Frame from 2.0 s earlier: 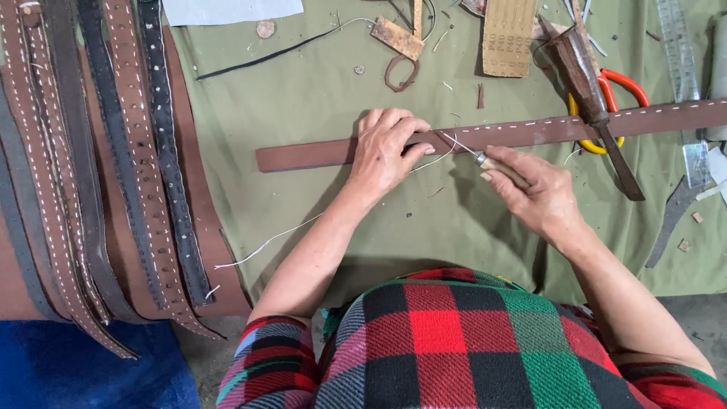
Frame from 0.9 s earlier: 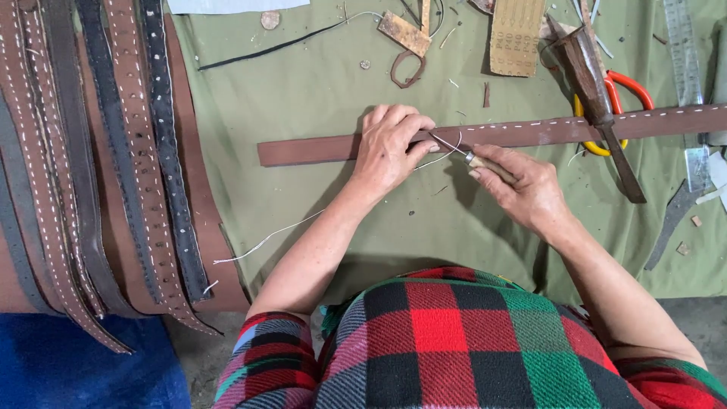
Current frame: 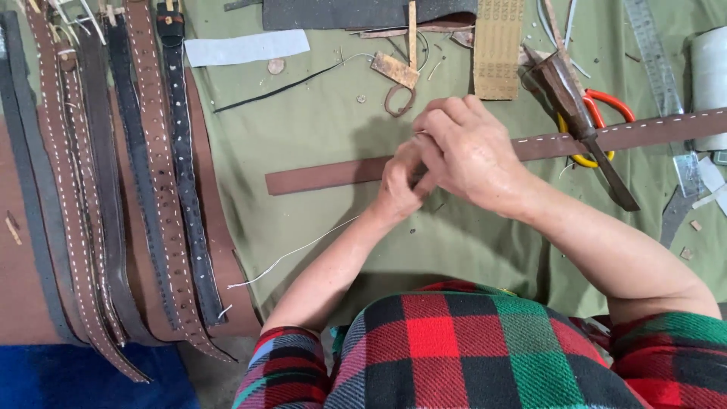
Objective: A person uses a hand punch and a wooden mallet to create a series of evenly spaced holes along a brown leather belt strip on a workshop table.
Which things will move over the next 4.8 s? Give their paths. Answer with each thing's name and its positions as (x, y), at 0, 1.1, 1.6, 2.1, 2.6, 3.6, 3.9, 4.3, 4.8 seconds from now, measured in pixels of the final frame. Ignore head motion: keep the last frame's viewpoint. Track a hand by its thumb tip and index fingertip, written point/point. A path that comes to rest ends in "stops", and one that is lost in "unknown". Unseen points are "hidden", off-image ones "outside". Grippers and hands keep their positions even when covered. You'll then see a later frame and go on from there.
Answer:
wooden-handled awl punch: (425, 148) (438, 162) (431, 149) (430, 151) (439, 161) (469, 170) (444, 208) (460, 192) (471, 186)
chisel-like mallet with thick wooden handle: (579, 123) (493, 161) (529, 142) (547, 114) (538, 169) stops
left hand: (445, 169)/(437, 152) (437, 162)/(434, 159) (435, 162)/(442, 153) (437, 160)/(437, 143) (440, 166)/(444, 151) (415, 163)/(417, 158) stops
right hand: (418, 139)/(419, 131) (481, 187)/(475, 133) (513, 198)/(514, 131) (529, 136)/(547, 89) (452, 198)/(438, 167) (486, 190)/(483, 175) (470, 188)/(477, 170) (461, 212)/(458, 182) (476, 196)/(476, 173)

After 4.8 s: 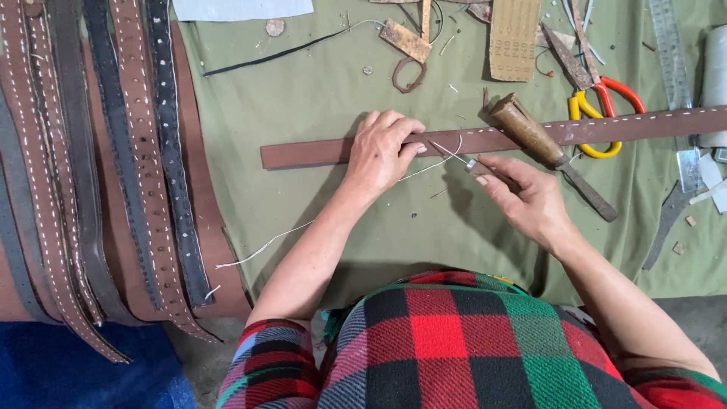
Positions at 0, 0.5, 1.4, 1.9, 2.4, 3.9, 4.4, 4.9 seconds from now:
wooden-handled awl punch: (477, 169) (468, 165) (468, 162) (456, 147) (441, 149) (445, 142) (436, 139) (466, 157)
chisel-like mallet with thick wooden handle: (550, 155) (550, 155) (550, 155) (550, 155) (550, 155) (506, 137) (528, 136) (526, 139)
left hand: (417, 147)/(422, 133) (416, 148)/(421, 129) (416, 146)/(421, 130) (446, 158)/(445, 124) (449, 161)/(452, 140) (446, 153)/(440, 140) (444, 149)/(442, 125) (413, 139)/(418, 129)
right hand: (483, 181)/(484, 156) (471, 175)/(473, 153) (470, 169)/(469, 148) (458, 156)/(454, 140) (448, 149)/(451, 103) (476, 160)/(478, 107) (501, 147)/(521, 99) (480, 184)/(475, 158)

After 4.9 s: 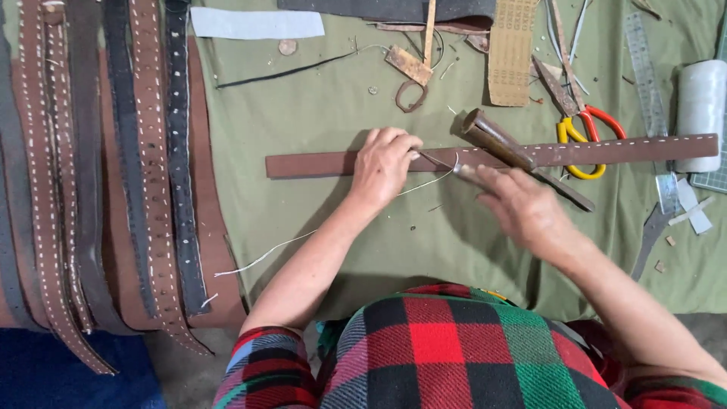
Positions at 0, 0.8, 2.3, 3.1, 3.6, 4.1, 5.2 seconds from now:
wooden-handled awl punch: (465, 172) (466, 173) (467, 183) (454, 181) (456, 175) (404, 151) (425, 145)
left hand: (414, 155)/(419, 145) (415, 155)/(416, 149) (402, 156)/(413, 136) (403, 156)/(416, 136) (398, 153)/(416, 137) (415, 159)/(428, 146) (431, 157)/(430, 140)
right hand: (478, 198)/(474, 172) (473, 192)/(465, 173) (465, 195)/(468, 170) (450, 193)/(452, 171) (450, 185)/(451, 162) (413, 151)/(413, 127) (494, 174)/(513, 138)

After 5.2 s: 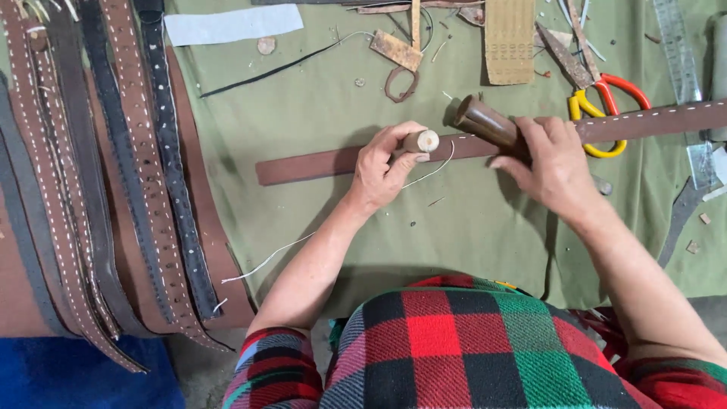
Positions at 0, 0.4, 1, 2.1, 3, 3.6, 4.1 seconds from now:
wooden-handled awl punch: (417, 142) (418, 143) (405, 151) (423, 129) (419, 136) (443, 177) (477, 161)
chisel-like mallet with thick wooden handle: (526, 143) (597, 117) (485, 150) (516, 55) (537, 81) stops
left hand: (423, 154)/(422, 136) (422, 155)/(423, 138) (419, 153)/(417, 134) (425, 147)/(425, 125) (393, 138)/(413, 120) (401, 135)/(415, 124) (399, 136)/(414, 126)
right hand: (498, 163)/(518, 122) (561, 160)/(585, 109) (474, 176)/(472, 112) (481, 116)/(481, 72) (426, 129)/(432, 105) (443, 184)/(436, 170) (478, 167)/(470, 147)

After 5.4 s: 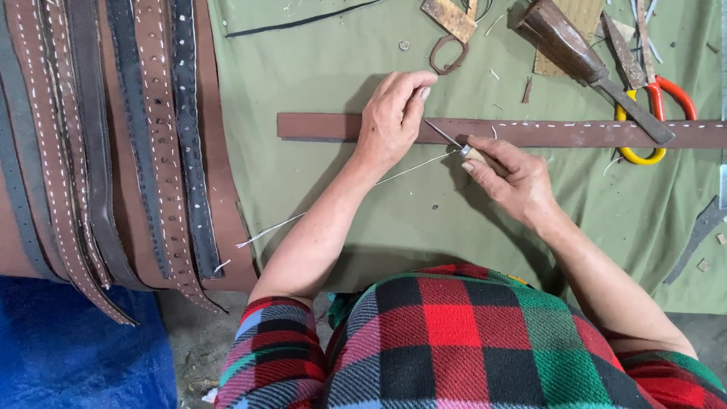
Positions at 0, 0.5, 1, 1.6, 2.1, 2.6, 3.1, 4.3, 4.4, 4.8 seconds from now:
wooden-handled awl punch: (473, 156) (474, 157) (476, 155) (475, 153) (480, 155) (482, 156) (478, 153) (461, 106) stops
chisel-like mallet with thick wooden handle: (591, 69) (591, 69) (591, 69) (591, 69) (591, 69) (591, 69) (591, 69) (594, 64) (635, 95) outside
left hand: (419, 92)/(433, 83) (424, 97)/(435, 84) (427, 98)/(437, 87) (426, 100)/(440, 88) (412, 91)/(435, 82) (412, 94)/(436, 84) (412, 97)/(437, 86) (454, 123)/(458, 106) (455, 125)/(461, 104) (454, 124)/(459, 113)
right hand: (468, 167)/(471, 142) (470, 167)/(473, 143) (471, 166)/(475, 141) (472, 162)/(474, 139) (477, 165)/(481, 139) (478, 168)/(482, 141) (475, 166)/(478, 139) (573, 82)/(603, 25) (525, 147)/(541, 73) (644, 138)/(645, 89)

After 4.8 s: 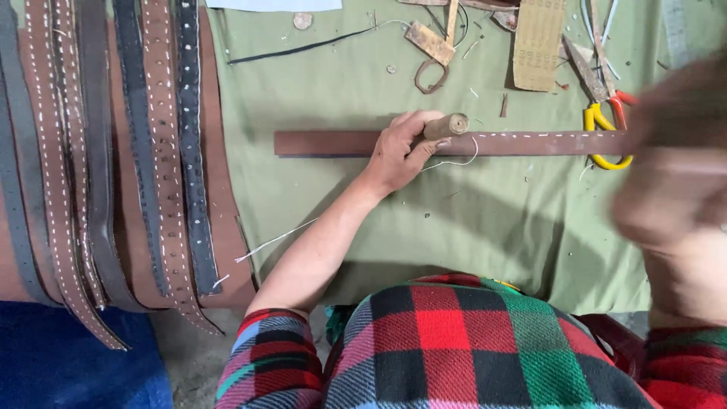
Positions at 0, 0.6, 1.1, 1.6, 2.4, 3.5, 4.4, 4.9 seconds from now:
wooden-handled awl punch: (444, 127) (444, 122) (438, 131) (473, 141) (474, 152) (463, 160) (457, 146) (452, 143)
chisel-like mallet with thick wooden handle: (687, 131) (559, 80) (543, 96) stops
left hand: (440, 141)/(444, 131) (437, 143)/(441, 127) (435, 140)/(442, 127) (407, 137)/(424, 127) (391, 133)/(422, 122) (386, 134)/(418, 120) (435, 160)/(438, 135) (451, 153)/(448, 137)
right hand: (602, 144)/(599, 104) (519, 115)/(535, 58) (453, 159)/(456, 105) (499, 135)/(507, 151) (498, 156)/(506, 145) (468, 172)/(469, 152) (453, 154)/(451, 135) (490, 104)/(485, 81)

